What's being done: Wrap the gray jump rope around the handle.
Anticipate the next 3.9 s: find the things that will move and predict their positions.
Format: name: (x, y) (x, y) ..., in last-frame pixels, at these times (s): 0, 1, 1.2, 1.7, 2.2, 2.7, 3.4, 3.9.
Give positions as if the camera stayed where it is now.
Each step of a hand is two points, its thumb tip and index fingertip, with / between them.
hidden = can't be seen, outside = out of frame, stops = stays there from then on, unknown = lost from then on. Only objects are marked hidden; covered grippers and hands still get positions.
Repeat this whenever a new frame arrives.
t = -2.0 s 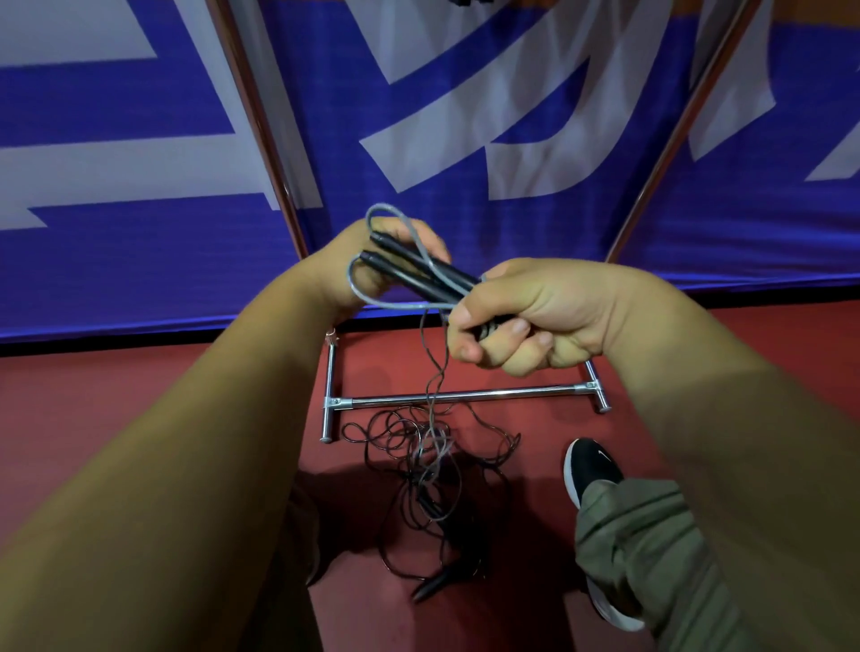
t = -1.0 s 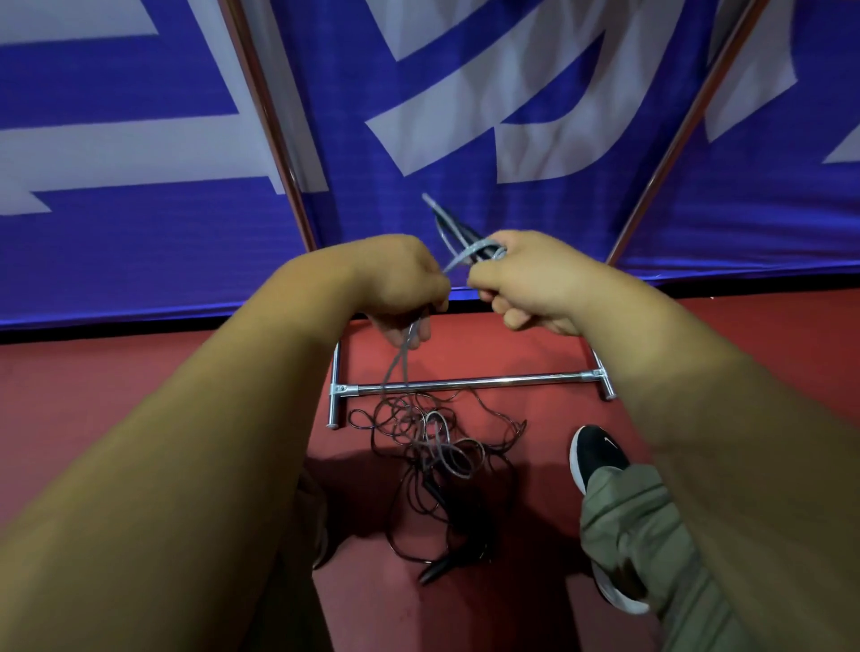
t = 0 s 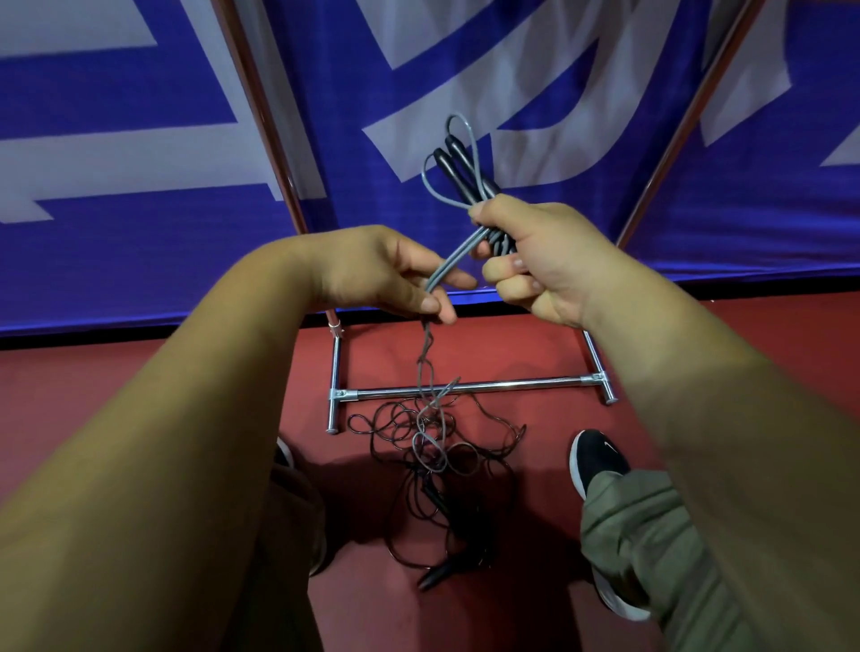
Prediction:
gray jump rope with black handles: (486, 226) (451, 335) (472, 332) (486, 251) (487, 226) (509, 214) (508, 230) (489, 237)
left hand: (433, 310)/(465, 298) (448, 281)/(454, 263) (444, 304)/(454, 292) (452, 301)/(465, 294) (432, 270)/(457, 270) (457, 257)/(458, 246) (470, 271)/(474, 287) (470, 275)/(462, 294)
right hand: (475, 217)/(487, 233) (460, 372)/(479, 379) (486, 361)/(492, 359) (485, 282)/(485, 274) (480, 187)/(470, 238) (499, 194)/(505, 212) (498, 204)/(502, 227) (481, 222)/(489, 239)

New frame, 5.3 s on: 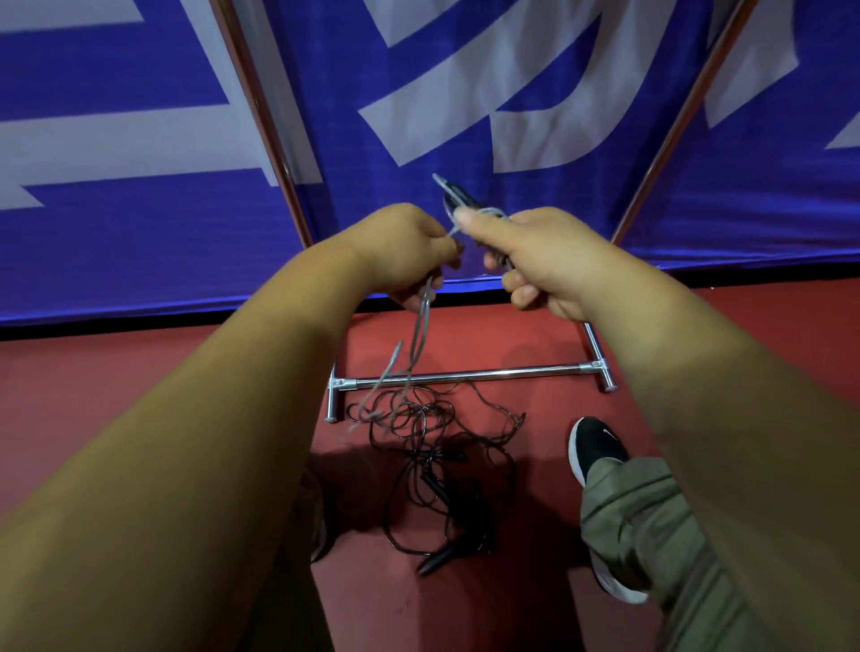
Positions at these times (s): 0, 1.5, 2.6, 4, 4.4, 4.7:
gray jump rope with black handles: (481, 215) (504, 227) (501, 213) (465, 305) (485, 312) (486, 254)
left hand: (458, 248)/(449, 271) (468, 259)/(462, 278) (515, 247)/(482, 230) (456, 262)/(466, 248) (447, 290)/(467, 279) (452, 297)/(441, 273)
right hand: (458, 214)/(477, 248) (492, 212)/(496, 220) (502, 194)/(474, 212) (465, 327)/(455, 347) (481, 330)/(490, 332) (489, 277)/(486, 276)

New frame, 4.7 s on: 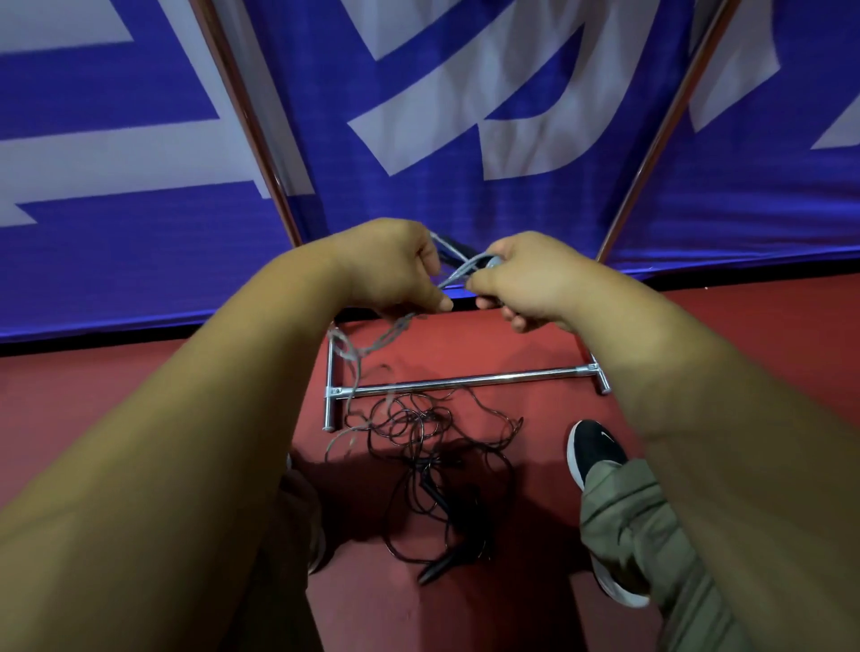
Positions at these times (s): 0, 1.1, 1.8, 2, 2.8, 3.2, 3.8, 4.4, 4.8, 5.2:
gray jump rope with black handles: (476, 262) (491, 227) (508, 215) (500, 219) (506, 217) (464, 243) (468, 319) (467, 258) (478, 247) (486, 244)
left hand: (443, 306)/(431, 282) (439, 244)/(434, 261) (438, 261)/(440, 256) (440, 256)/(434, 267) (431, 266)/(452, 264) (428, 254)/(439, 255) (429, 259)/(440, 244) (427, 310)/(424, 290) (452, 243)/(442, 264) (449, 253)/(443, 257)
right hand: (479, 285)/(476, 284) (486, 178)/(478, 227) (503, 167)/(492, 212) (489, 195)/(492, 214) (490, 192)/(499, 209) (447, 225)/(457, 244) (440, 314)/(453, 326) (455, 278)/(473, 284) (473, 199)/(463, 247) (471, 191)/(466, 236)

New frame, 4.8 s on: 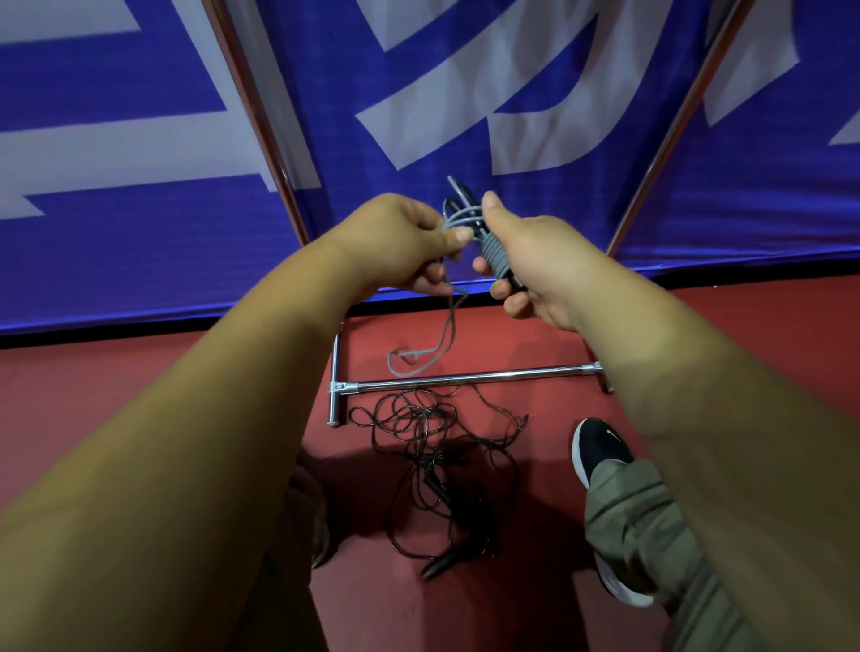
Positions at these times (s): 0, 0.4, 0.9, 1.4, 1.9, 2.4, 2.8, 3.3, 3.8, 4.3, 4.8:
gray jump rope with black handles: (488, 242) (496, 238) (502, 233) (491, 237) (479, 303) (479, 294) (476, 293) (489, 250) (495, 233) (501, 234) (502, 227)
left hand: (462, 237)/(450, 259) (458, 248)/(452, 252) (468, 264)/(458, 291) (444, 276)/(452, 282) (442, 252)/(452, 245) (428, 299)/(462, 285) (438, 275)/(424, 270) (435, 282)/(451, 255) (455, 277)/(452, 259) (442, 168)/(463, 212) (460, 243)/(468, 260)
right hand: (483, 193)/(472, 242) (482, 185)/(476, 231) (492, 210)/(491, 226) (472, 211)/(483, 230) (447, 297)/(449, 308) (462, 307)/(493, 330) (456, 248)/(469, 286) (474, 195)/(473, 238) (484, 194)/(476, 226) (491, 190)/(484, 223) (490, 194)/(487, 217)

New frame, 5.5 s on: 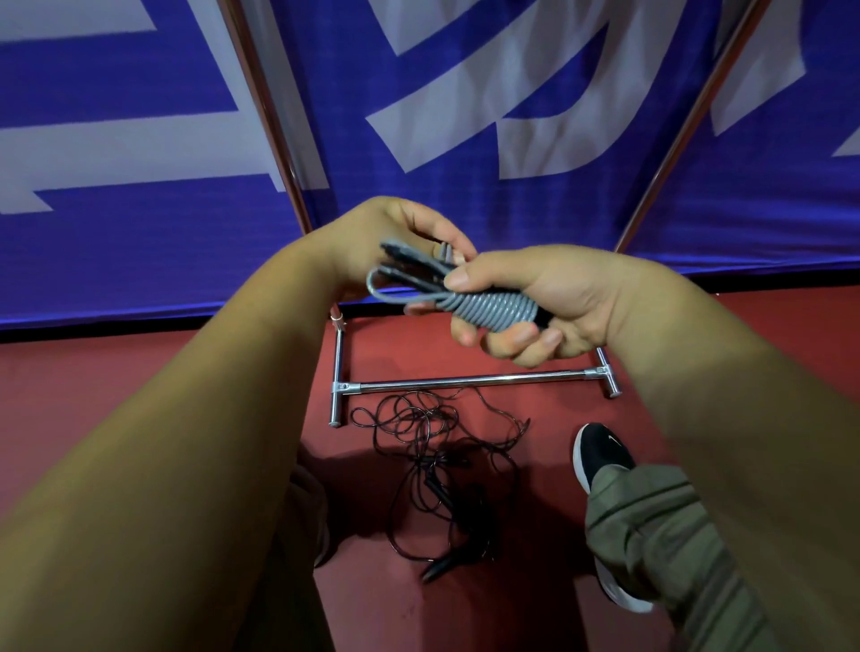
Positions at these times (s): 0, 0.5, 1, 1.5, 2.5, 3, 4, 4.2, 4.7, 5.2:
gray jump rope with black handles: (484, 307) (513, 317) (499, 263) (512, 244) (489, 298) (495, 300) (501, 262) (505, 257) (504, 244) (515, 235)
left hand: (444, 271)/(457, 263) (455, 287)/(478, 272) (471, 271)/(448, 281) (450, 217)/(475, 235) (436, 271)/(459, 266) (439, 260)/(462, 252) (464, 224)/(470, 255) (454, 228)/(467, 247) (458, 238)/(471, 253) (466, 255)/(479, 250)
right hand: (450, 289)/(445, 321) (476, 313)/(486, 312) (482, 215)/(477, 253) (496, 195)/(480, 235) (454, 269)/(428, 316) (464, 275)/(476, 295) (488, 213)/(483, 254) (489, 208)/(486, 248) (485, 204)/(482, 239) (493, 187)/(480, 238)

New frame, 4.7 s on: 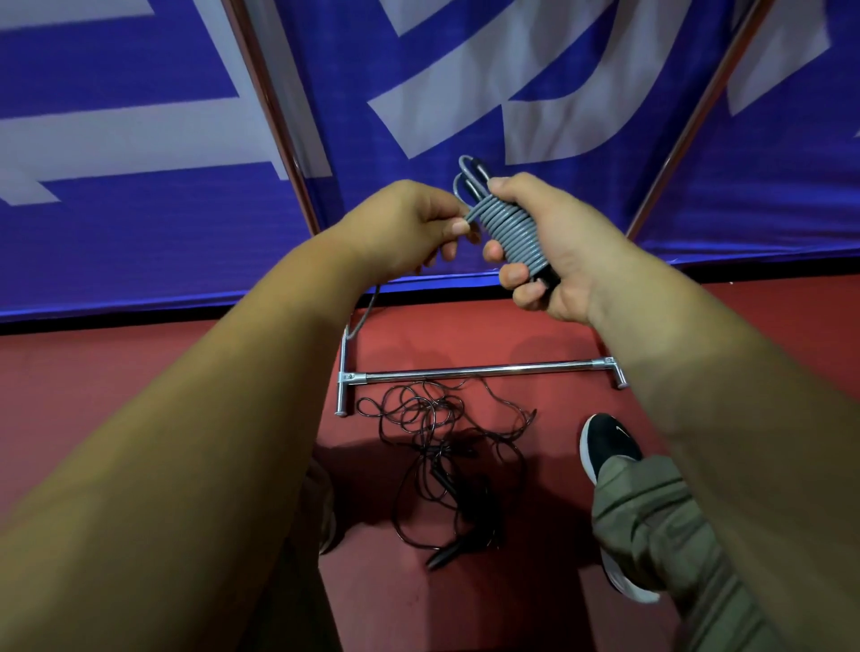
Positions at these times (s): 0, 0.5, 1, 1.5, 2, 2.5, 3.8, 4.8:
gray jump rope with black handles: (508, 229) (519, 219) (492, 272) (496, 289) (506, 261) (514, 241) (495, 255) (510, 287)
left hand: (460, 223)/(474, 239) (468, 240)/(482, 235) (442, 249)/(459, 241) (430, 234)/(469, 222) (474, 236)/(449, 250) (468, 242)/(481, 245) (448, 270)/(455, 260) (446, 247)/(466, 239)
right hand: (488, 187)/(485, 224) (496, 169)/(483, 222) (461, 232)/(437, 300) (459, 237)/(442, 297) (487, 206)/(478, 250) (486, 184)/(481, 226) (461, 212)/(444, 268) (467, 254)/(423, 298)

